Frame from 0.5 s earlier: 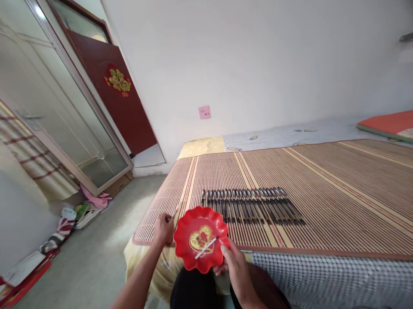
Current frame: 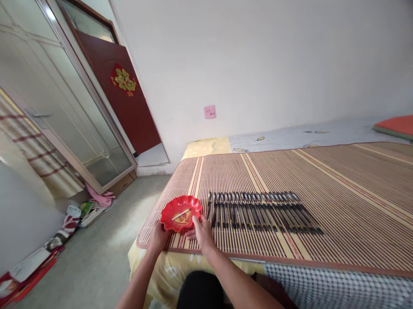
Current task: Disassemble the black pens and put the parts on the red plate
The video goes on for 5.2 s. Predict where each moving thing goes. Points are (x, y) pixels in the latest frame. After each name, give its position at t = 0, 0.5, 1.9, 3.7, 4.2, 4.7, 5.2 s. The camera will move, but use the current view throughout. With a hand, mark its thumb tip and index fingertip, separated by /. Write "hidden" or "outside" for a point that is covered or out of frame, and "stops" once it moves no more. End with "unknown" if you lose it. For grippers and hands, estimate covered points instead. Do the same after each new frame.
black pen barrel: (208, 210) (208, 210) (212, 208) (211, 199) (210, 206) (206, 193) (199, 191)
left hand: (169, 226)/(168, 226) (170, 230)/(167, 229) (206, 209)/(208, 207) (203, 207)/(203, 205) (206, 212)/(206, 213) (213, 195)/(210, 201) (209, 194)/(208, 198)

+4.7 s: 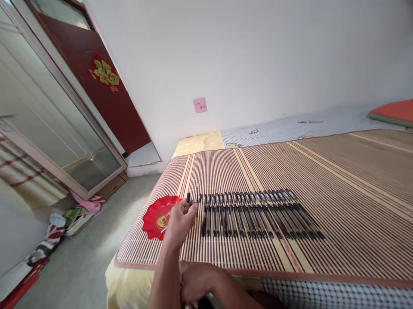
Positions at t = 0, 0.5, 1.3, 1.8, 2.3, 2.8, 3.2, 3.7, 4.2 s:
black pen barrel: (188, 203) (183, 204) (188, 203) (199, 208) (198, 210) (200, 212) (194, 211) stops
thin pen refill: (197, 195) (193, 195) (200, 199) (216, 182) (216, 184) (212, 188) (199, 196) hidden hidden
left hand: (198, 202)/(195, 209) (191, 204)/(192, 206) (187, 197)/(197, 200) (198, 203)/(206, 210) (198, 205)/(206, 211) (200, 208)/(207, 214) (195, 205)/(206, 211) (197, 204)/(206, 209) (198, 203)/(205, 207)
right hand: (180, 300)/outside (209, 194)/(206, 198) (204, 180)/(203, 180) (224, 170)/(224, 173) (223, 171)/(224, 172) (219, 174)/(217, 172) (201, 192)/(195, 193) (200, 190)/(198, 195) (202, 185)/(200, 191)

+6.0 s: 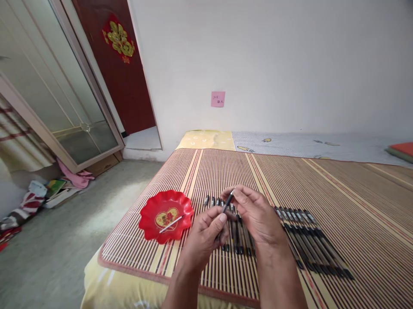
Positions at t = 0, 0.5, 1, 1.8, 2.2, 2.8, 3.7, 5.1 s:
black pen barrel: (222, 215) (223, 211) (219, 204) (172, 199) (175, 205) (206, 210) (211, 213) (212, 212)
black and clear pen cap: (206, 201) (206, 201) (206, 201) (207, 201) (201, 200) (239, 185) (232, 188) (220, 200)
left hand: (228, 213)/(233, 220) (224, 211)/(232, 223) (221, 208)/(223, 202) (177, 196)/(181, 189) (179, 201)/(185, 197) (209, 210)/(211, 210) (213, 213)/(216, 217) (217, 215)/(211, 210)
right hand: (232, 189)/(226, 194) (226, 192)/(216, 197) (217, 193)/(209, 199) (208, 194)/(208, 197) (202, 201)/(200, 201) (242, 183)/(243, 180) (235, 186)/(236, 181) (222, 192)/(219, 191)

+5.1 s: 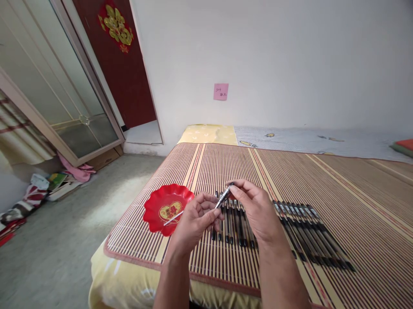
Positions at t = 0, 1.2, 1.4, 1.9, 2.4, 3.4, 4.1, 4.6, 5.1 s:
black pen barrel: (218, 205) (174, 205) (177, 211) stops
black pen barrel: (214, 233) (214, 233) (214, 233) (214, 233) (217, 216) (211, 216) (219, 205) (227, 202) (235, 200)
thin pen refill: hidden hidden hidden hidden hidden hidden (219, 199) (227, 201) (233, 195)
left hand: (224, 209)/(216, 204) (165, 201)/(165, 194) (165, 196)/(167, 191) (214, 215)/(212, 209) (211, 220)/(210, 214) (207, 222)/(205, 219) (217, 212)/(213, 217) (228, 210)/(222, 214) (235, 205)/(227, 209)
right hand: (229, 186)/(226, 185) (228, 188)/(224, 188) (237, 183)/(234, 183) (255, 179)/(250, 180) (259, 178)/(252, 179) (251, 179)/(245, 181) (241, 183)/(235, 185) (229, 191)/(227, 193) (238, 185)/(234, 188)

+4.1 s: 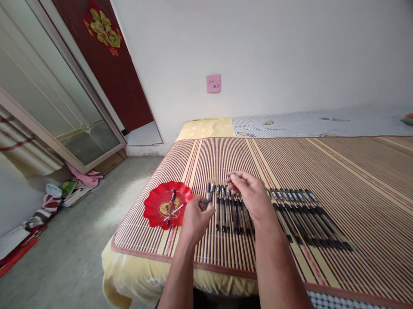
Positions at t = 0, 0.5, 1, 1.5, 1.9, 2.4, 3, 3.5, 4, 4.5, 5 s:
black pen barrel: (208, 197) (212, 194) (214, 191) (216, 191) (218, 195) (221, 197) (222, 197) (224, 199) (224, 198) (227, 200) (229, 200)
thin pen refill: (212, 192) (217, 193) (222, 187) (223, 188) (261, 170) (257, 173) (258, 172) (252, 175) (232, 181) hidden hidden
left hand: (211, 205)/(207, 209) (219, 202)/(214, 206) (221, 196)/(217, 201) (221, 197)/(219, 199) (220, 199)/(223, 199) (224, 201)/(225, 199) (224, 202)/(226, 199) (226, 203)/(228, 202) (226, 199)/(232, 204) (228, 201)/(234, 206) (231, 201)/(236, 206)
right hand: (229, 174)/(226, 177) (217, 183)/(217, 186) (225, 176)/(223, 180) (226, 180)/(226, 183) (273, 162)/(269, 166) (267, 163)/(264, 168) (269, 163)/(265, 168) (258, 168)/(253, 169) (247, 169)/(237, 170) (236, 179)/(229, 176) (240, 175)/(231, 174)

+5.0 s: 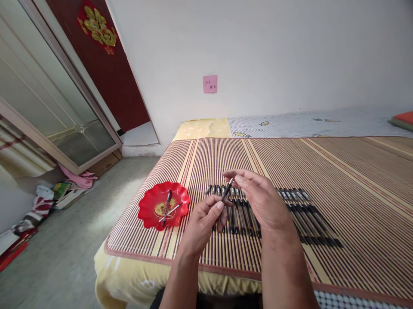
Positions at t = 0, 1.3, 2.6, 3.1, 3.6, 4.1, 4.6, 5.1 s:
black pen barrel: (222, 200) (222, 201) (222, 200) (215, 200) (183, 195) (183, 194) (192, 195) (201, 200)
black and clear pen cap: (208, 189) (208, 189) (208, 189) (208, 189) (204, 196) (201, 201) (218, 181) (221, 174)
left hand: (225, 200)/(230, 206) (225, 201)/(230, 206) (228, 202)/(229, 206) (222, 203)/(216, 206) (189, 191)/(188, 194) (188, 191)/(192, 193) (195, 195)/(193, 197) (207, 201)/(204, 201)
right hand: (234, 175)/(225, 174) (232, 174)/(229, 178) (226, 179)/(222, 180) (220, 178)/(215, 180) (212, 199)/(204, 190) (200, 205)/(199, 203) (210, 182)/(212, 182) (219, 172)/(221, 172)

